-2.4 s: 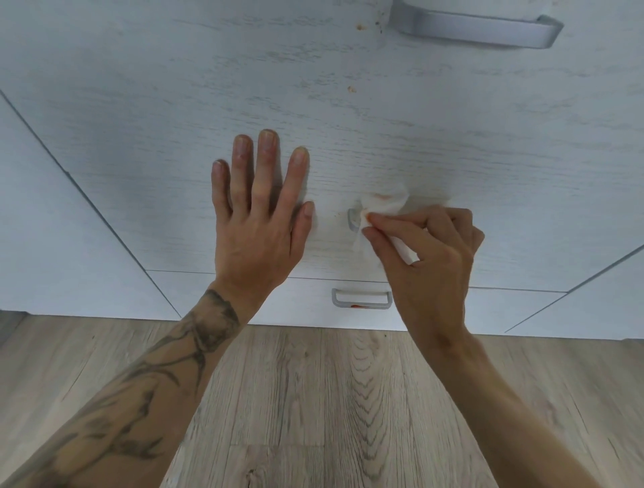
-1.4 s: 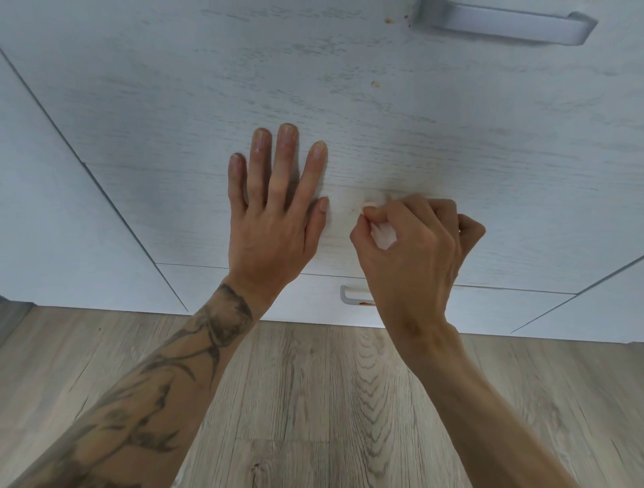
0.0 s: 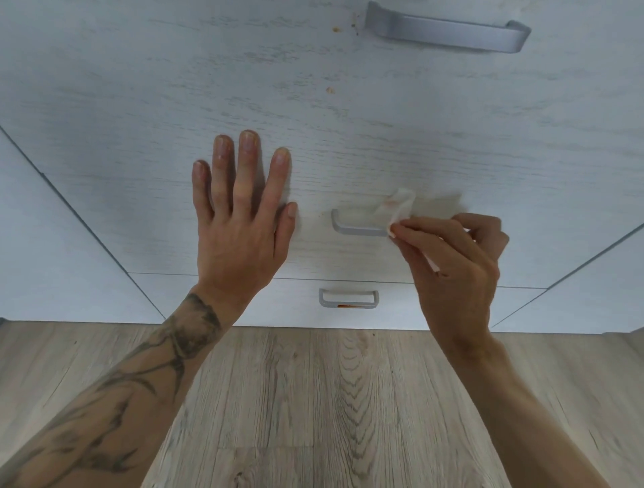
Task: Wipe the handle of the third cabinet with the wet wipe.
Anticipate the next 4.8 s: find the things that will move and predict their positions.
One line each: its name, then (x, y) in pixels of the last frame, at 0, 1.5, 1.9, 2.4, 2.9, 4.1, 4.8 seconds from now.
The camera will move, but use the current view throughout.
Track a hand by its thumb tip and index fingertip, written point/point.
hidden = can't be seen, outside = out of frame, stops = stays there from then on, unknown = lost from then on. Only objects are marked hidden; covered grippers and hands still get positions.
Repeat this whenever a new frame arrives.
white wet wipe: (399, 211) (401, 230) (356, 233) (403, 228) (329, 215) (357, 307) (340, 302)
left hand: (285, 200)/(267, 151) (283, 200)/(262, 149) (285, 200)/(267, 150) (281, 199)/(261, 149) (283, 197)/(261, 147) (289, 275)/(269, 239) (286, 273)/(268, 238)
right hand: (404, 232)/(403, 228) (399, 235)/(400, 225) (354, 228)/(357, 222) (408, 233)/(411, 225) (332, 227)/(333, 221) (370, 311)/(370, 300) (351, 305)/(353, 300)

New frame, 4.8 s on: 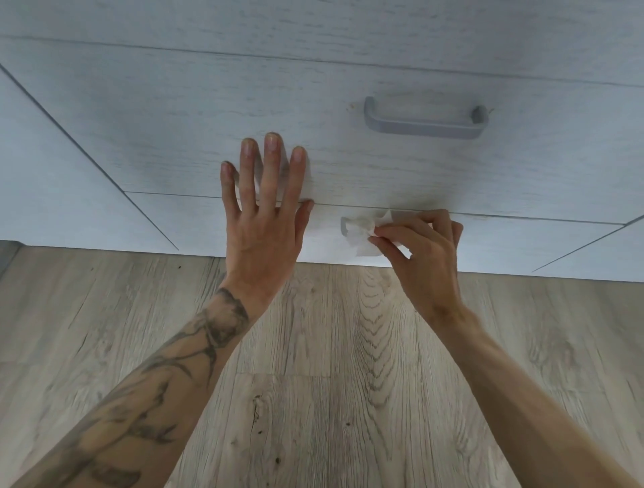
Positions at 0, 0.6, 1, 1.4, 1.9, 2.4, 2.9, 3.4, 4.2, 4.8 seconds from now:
white wet wipe: (365, 233) (352, 230) (358, 230) (377, 235) (353, 223) (344, 232) (345, 230) (401, 240) (405, 234) (403, 247)
right hand: (377, 237)/(381, 232) (358, 236)/(362, 233) (366, 238)/(372, 235) (388, 235)/(385, 228) (341, 225)/(345, 223) (346, 231)/(346, 232) (341, 225)/(342, 223) (409, 238)/(413, 236) (416, 231)/(416, 219) (412, 250)/(414, 237)

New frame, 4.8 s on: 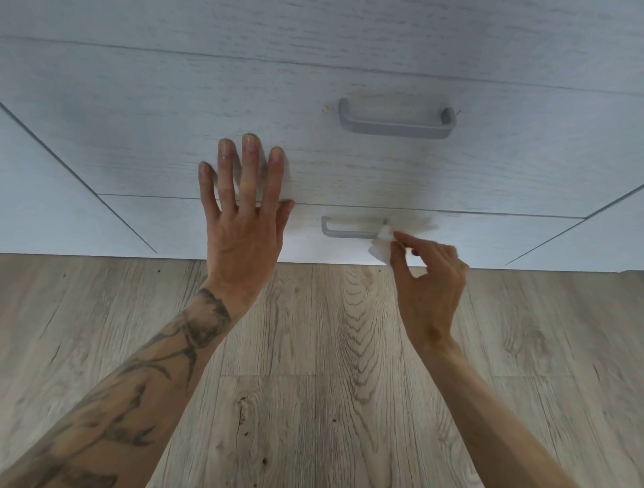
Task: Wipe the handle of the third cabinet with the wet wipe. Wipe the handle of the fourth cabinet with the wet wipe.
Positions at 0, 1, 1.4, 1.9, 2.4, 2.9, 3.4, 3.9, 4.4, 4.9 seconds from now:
white wet wipe: (382, 244) (319, 226) (371, 241) (315, 206) hidden hidden hidden hidden hidden hidden
left hand: (282, 195)/(257, 150) (284, 196)/(257, 150) (280, 202)/(260, 150) (187, 180)/(155, 100) unknown
right hand: (391, 246)/(393, 234) (328, 226)/(323, 225) (384, 236)/(384, 232) (328, 197)/(325, 183) unknown

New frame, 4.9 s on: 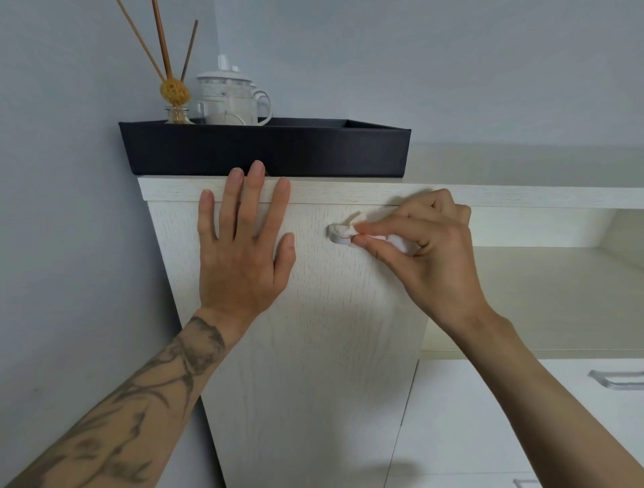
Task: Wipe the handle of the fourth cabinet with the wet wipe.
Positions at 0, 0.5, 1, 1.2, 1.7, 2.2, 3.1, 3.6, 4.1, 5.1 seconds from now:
white wet wipe: (354, 230) (355, 230) (328, 226) (331, 228) (334, 231) (344, 234) (402, 235) (406, 237) (407, 237) (333, 228)
right hand: (362, 238)/(359, 223) (366, 223)/(364, 218) (332, 234)/(329, 222) (335, 234)/(334, 231) (327, 230)/(328, 227) (351, 232)/(353, 235) (423, 234)/(420, 236) (420, 244)/(419, 232) (421, 245)/(419, 236) (333, 241)/(334, 237)

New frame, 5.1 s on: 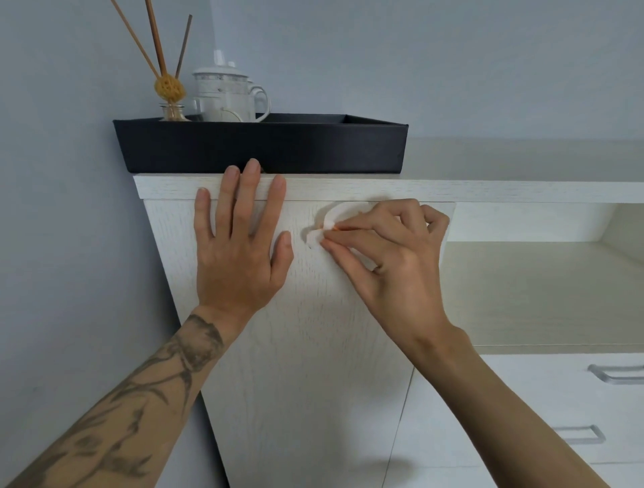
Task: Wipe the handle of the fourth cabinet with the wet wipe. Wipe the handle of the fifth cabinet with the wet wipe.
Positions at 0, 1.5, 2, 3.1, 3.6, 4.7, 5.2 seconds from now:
white wet wipe: (330, 225) outside hidden hidden hidden hidden hidden
right hand: (330, 238)/(331, 234) outside unknown

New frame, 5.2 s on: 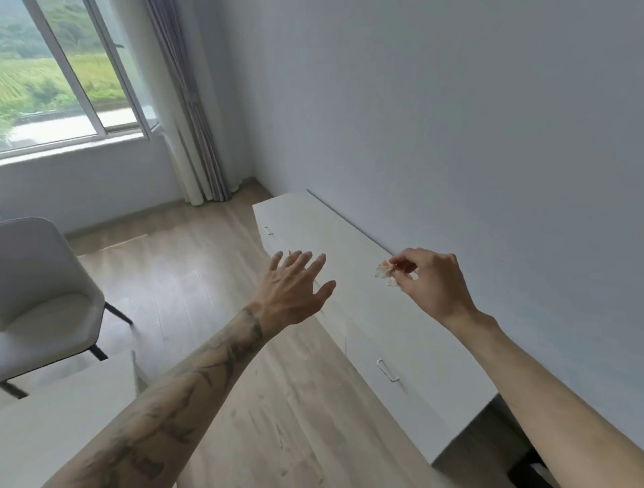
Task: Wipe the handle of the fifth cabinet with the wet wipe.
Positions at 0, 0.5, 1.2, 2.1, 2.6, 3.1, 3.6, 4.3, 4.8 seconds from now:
white wet wipe: (386, 272) (382, 254) (385, 329) (385, 378) (389, 378) (386, 371) (385, 370) (387, 373) (383, 368)
left hand: (333, 279)/(323, 249) (345, 250)/(347, 234) (365, 310)/(374, 301) (370, 337)/(377, 329) stops
right hand: (396, 271)/(392, 268) (389, 255)/(387, 252) (389, 332)/(390, 329) (389, 380)/(387, 375) (390, 379)/(392, 378) (385, 373)/(388, 373) (384, 372)/(387, 371) (387, 378)/(389, 375) (383, 372)/(385, 372)

